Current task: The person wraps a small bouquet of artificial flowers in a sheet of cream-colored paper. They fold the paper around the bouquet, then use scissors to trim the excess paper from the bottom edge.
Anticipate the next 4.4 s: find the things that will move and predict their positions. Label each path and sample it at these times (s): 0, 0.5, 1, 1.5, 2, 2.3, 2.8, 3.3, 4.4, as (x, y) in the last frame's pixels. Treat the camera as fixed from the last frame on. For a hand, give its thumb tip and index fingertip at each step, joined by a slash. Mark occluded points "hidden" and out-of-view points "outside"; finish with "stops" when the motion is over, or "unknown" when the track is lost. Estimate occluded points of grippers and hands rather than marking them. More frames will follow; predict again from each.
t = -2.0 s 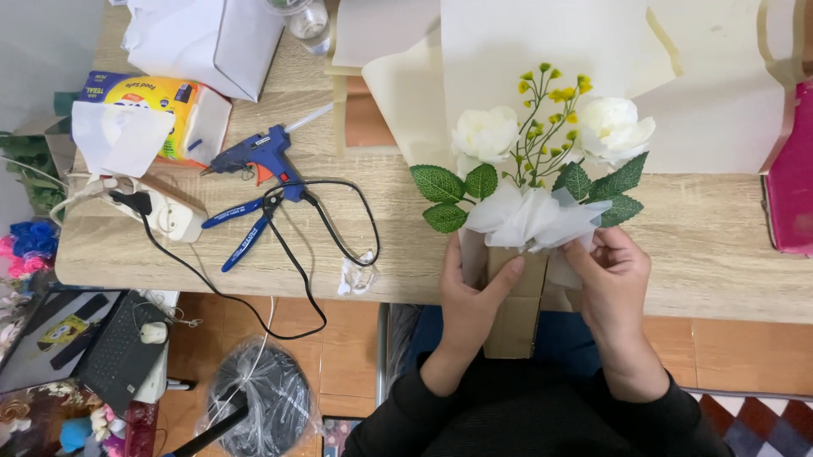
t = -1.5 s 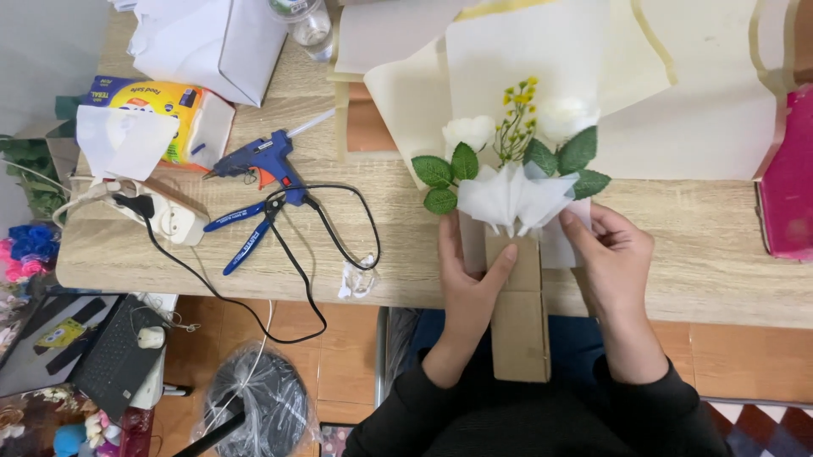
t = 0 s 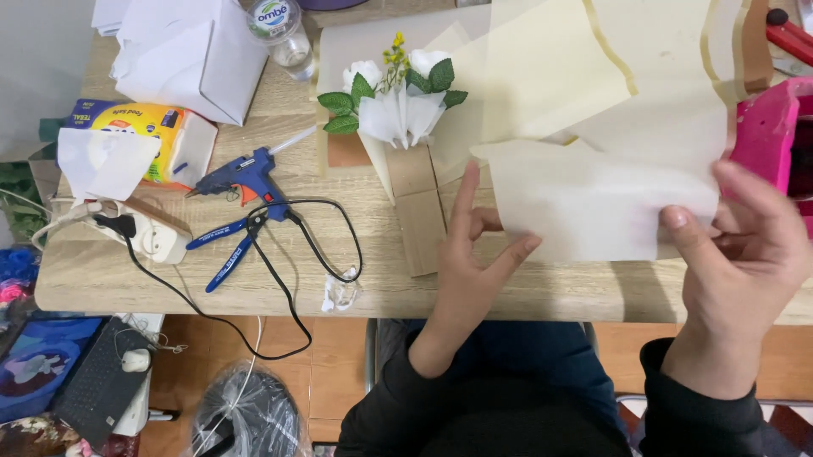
small cream paper sheet with gold edge: (594, 201) (569, 225) (600, 246) (568, 271) (590, 310) (613, 277) (550, 234) (531, 255) (520, 249)
left hand: (534, 243)/(470, 167) (507, 250)/(509, 235) (510, 213)/(517, 195) (525, 219)/(532, 221) (567, 255)/(558, 270) (570, 269)/(556, 225) (460, 206)/(452, 193) (595, 208)/(591, 186) (579, 185)/(578, 186)
right hand: (666, 215)/(722, 171) (643, 247)/(655, 228) (674, 228)/(679, 209) (642, 254)/(634, 200) (616, 251)/(611, 232) (658, 194)/(667, 182) (644, 177)/(655, 178) (607, 204)/(615, 204) (574, 254)/(579, 217)

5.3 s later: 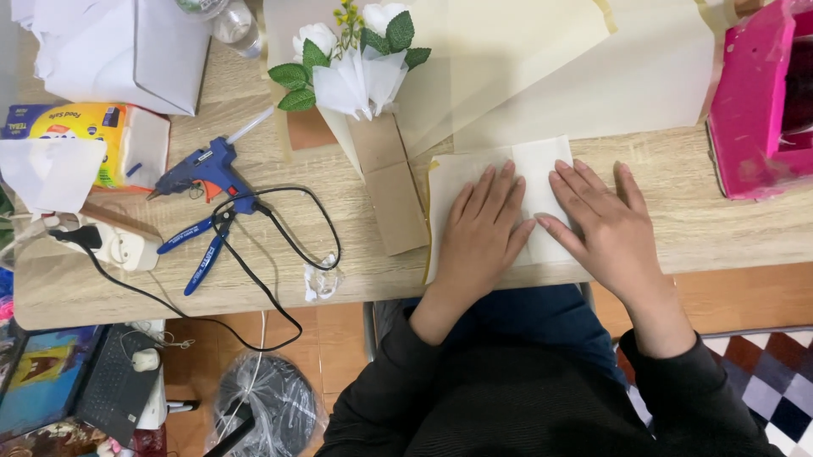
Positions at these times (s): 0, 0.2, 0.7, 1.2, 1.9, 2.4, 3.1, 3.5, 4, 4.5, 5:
small cream paper sheet with gold edge: (498, 209) (497, 209) (504, 210) (487, 210) (486, 210) (489, 213) (547, 203) stops
green-handled scissors: hidden hidden hidden outside outside outside outside outside outside outside (628, 201)
left hand: (535, 224)/(523, 181) (533, 224)/(524, 183) (533, 227)/(521, 184) (600, 186)/(586, 135) (608, 198)/(579, 136) (583, 198)/(587, 147) (710, 185)/(711, 119) outside outside outside (644, 257)/(593, 195)
right hand: (537, 219)/(549, 178) (537, 219)/(550, 178) (557, 188)/(558, 163) (565, 195)/(565, 159) (562, 268)/(570, 235) (592, 261)/(581, 254) outside outside outside outside (629, 231)/(687, 206)

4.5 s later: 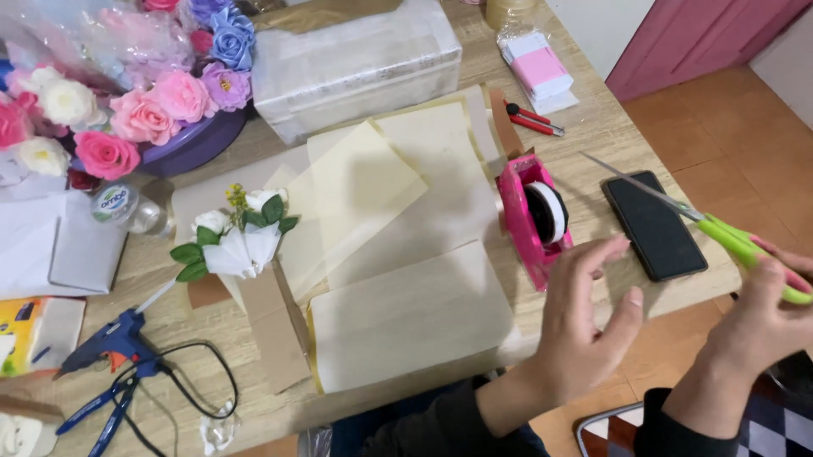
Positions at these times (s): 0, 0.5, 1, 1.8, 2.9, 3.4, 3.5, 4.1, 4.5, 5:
small cream paper sheet with gold edge: (409, 317) (409, 317) (409, 317) (381, 324) (329, 341) (353, 335) (354, 334) (363, 325) (349, 328) (363, 329)
green-handled scissors: (709, 225) (439, 314) (422, 318) (481, 266) stops
left hand: (635, 292)/(616, 238) (447, 361)/(417, 314) (417, 371)/(403, 339) (435, 348)/(409, 312) (373, 343)/(358, 307) (391, 342)/(380, 314) (388, 338)/(379, 312) (375, 330)/(368, 309) (396, 310)/(388, 279) (392, 321)/(383, 287)
right hand: (759, 264)/(762, 265) (450, 338)/(471, 315) (432, 356)/(440, 316) (463, 319)/(486, 300) (387, 361)/(399, 310) (388, 306)/(378, 280) (384, 307)/(377, 281) (384, 304)/(385, 276) stops

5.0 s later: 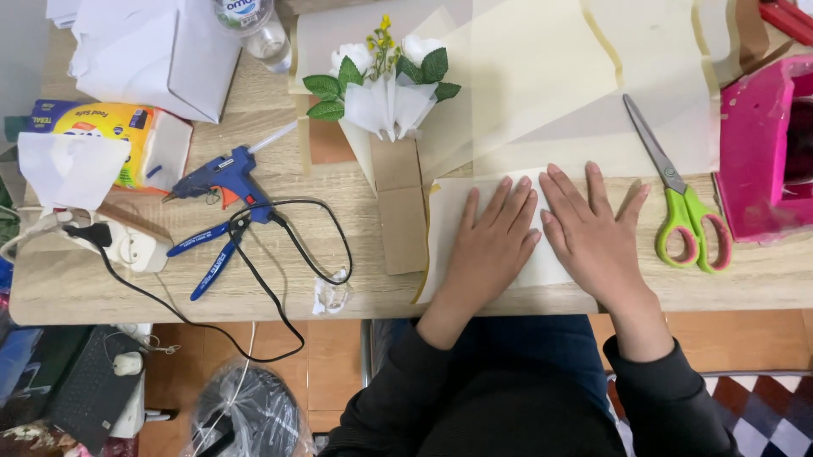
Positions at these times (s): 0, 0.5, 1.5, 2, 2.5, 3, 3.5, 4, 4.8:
small cream paper sheet with gold edge: (502, 235) (501, 233) (474, 232) (484, 233) stops
green-handled scissors: (678, 194) (678, 194) (678, 194) (678, 192) (689, 282) (629, 403) (576, 318) stops
left hand: (539, 235)/(535, 194) (539, 236)/(533, 195) (575, 222)/(550, 166) (551, 212)/(553, 165) (558, 215)/(549, 169) (561, 213)/(553, 169) (569, 214)/(552, 170) (570, 221)/(551, 174) (567, 221)/(555, 172)
right hand: (543, 211)/(543, 178) (543, 209)/(550, 175) (559, 270)/(563, 239) (684, 231)/(706, 209) (705, 341)/(688, 298) (712, 446)/(595, 415) (647, 362)/(541, 326) (644, 356)/(541, 322) (629, 365)/(554, 338)

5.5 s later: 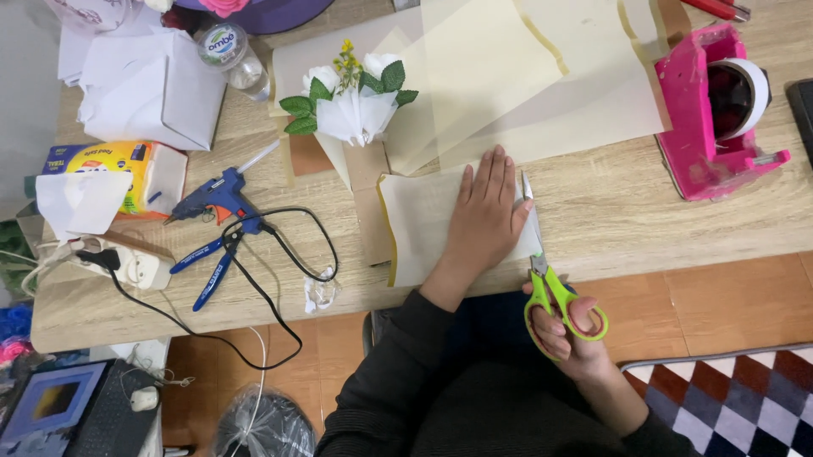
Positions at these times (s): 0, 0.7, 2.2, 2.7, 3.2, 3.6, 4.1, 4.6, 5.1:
green-handled scissors: (541, 272) (532, 244) (522, 217) (522, 216) (556, 182) (607, 183) (759, 177) (779, 152) (754, 139)
narrow cream paper strip: hidden hidden hidden hidden hidden hidden (595, 176) (769, 222) (669, 187)
left hand: (530, 206)/(511, 162) (531, 204)/(509, 161) (528, 194)/(506, 157) (529, 195)/(506, 157) (525, 195)/(505, 158) (484, 187)/(496, 146) (587, 191)/(597, 166) (756, 215)/(760, 199) (652, 180)/(656, 166)
right hand: (588, 305)/(526, 292) (578, 257)/(514, 256) (562, 215)/(528, 249) (555, 216)/(528, 255) (583, 192)/(538, 207) (612, 232)/(635, 185) (746, 230)/(795, 194) (771, 188)/(801, 162) (782, 172)/(776, 147)

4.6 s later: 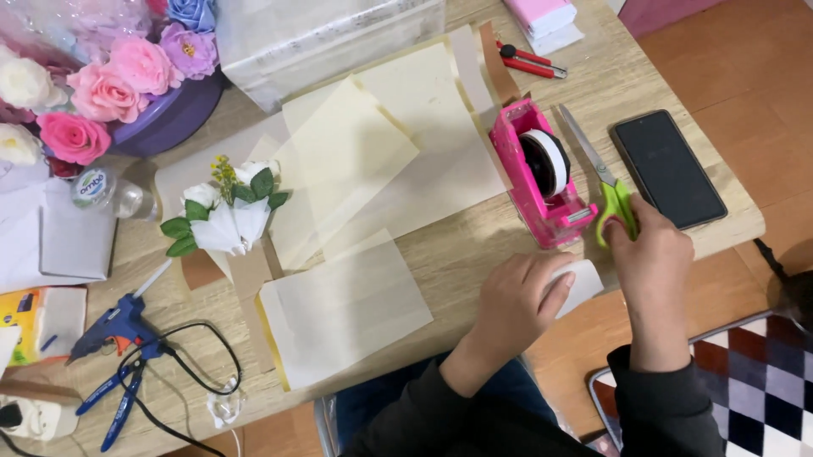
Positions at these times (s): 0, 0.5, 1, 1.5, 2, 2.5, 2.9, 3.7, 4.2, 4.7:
small cream paper sheet with gold edge: (346, 308) (346, 308) (346, 308) (346, 308) (346, 308) (351, 304) (341, 340) (346, 354) (381, 353) (407, 297)
green-handled scissors: (612, 189) (592, 179) (574, 204) (574, 204) (574, 204) (574, 204) (574, 204) (574, 204) hidden hidden
pink tape dispenser: (540, 173) (540, 173) (541, 167) (537, 173) (515, 184) (504, 196) stops
narrow cream paper strip: (572, 284) (492, 259) (488, 277) (506, 264) (475, 262) (419, 285) stops
left hand: (568, 273)/(571, 257) (486, 250)/(489, 235) (509, 309)/(485, 275) (529, 262)/(507, 227) (494, 299)/(495, 270) (265, 380)/(278, 367) (256, 359)/(241, 334) (286, 347)/(288, 333) (269, 319)/(263, 288) (224, 321)/(241, 290)
right hand: (614, 222)/(633, 195) (620, 206)/(612, 183) (542, 223)/(595, 189) (536, 226)/(588, 198) (499, 246)/(556, 222) (370, 382)/(352, 332) (389, 364)/(365, 355) (320, 342)/(311, 325) (434, 306)/(430, 293) (455, 267)/(459, 257)

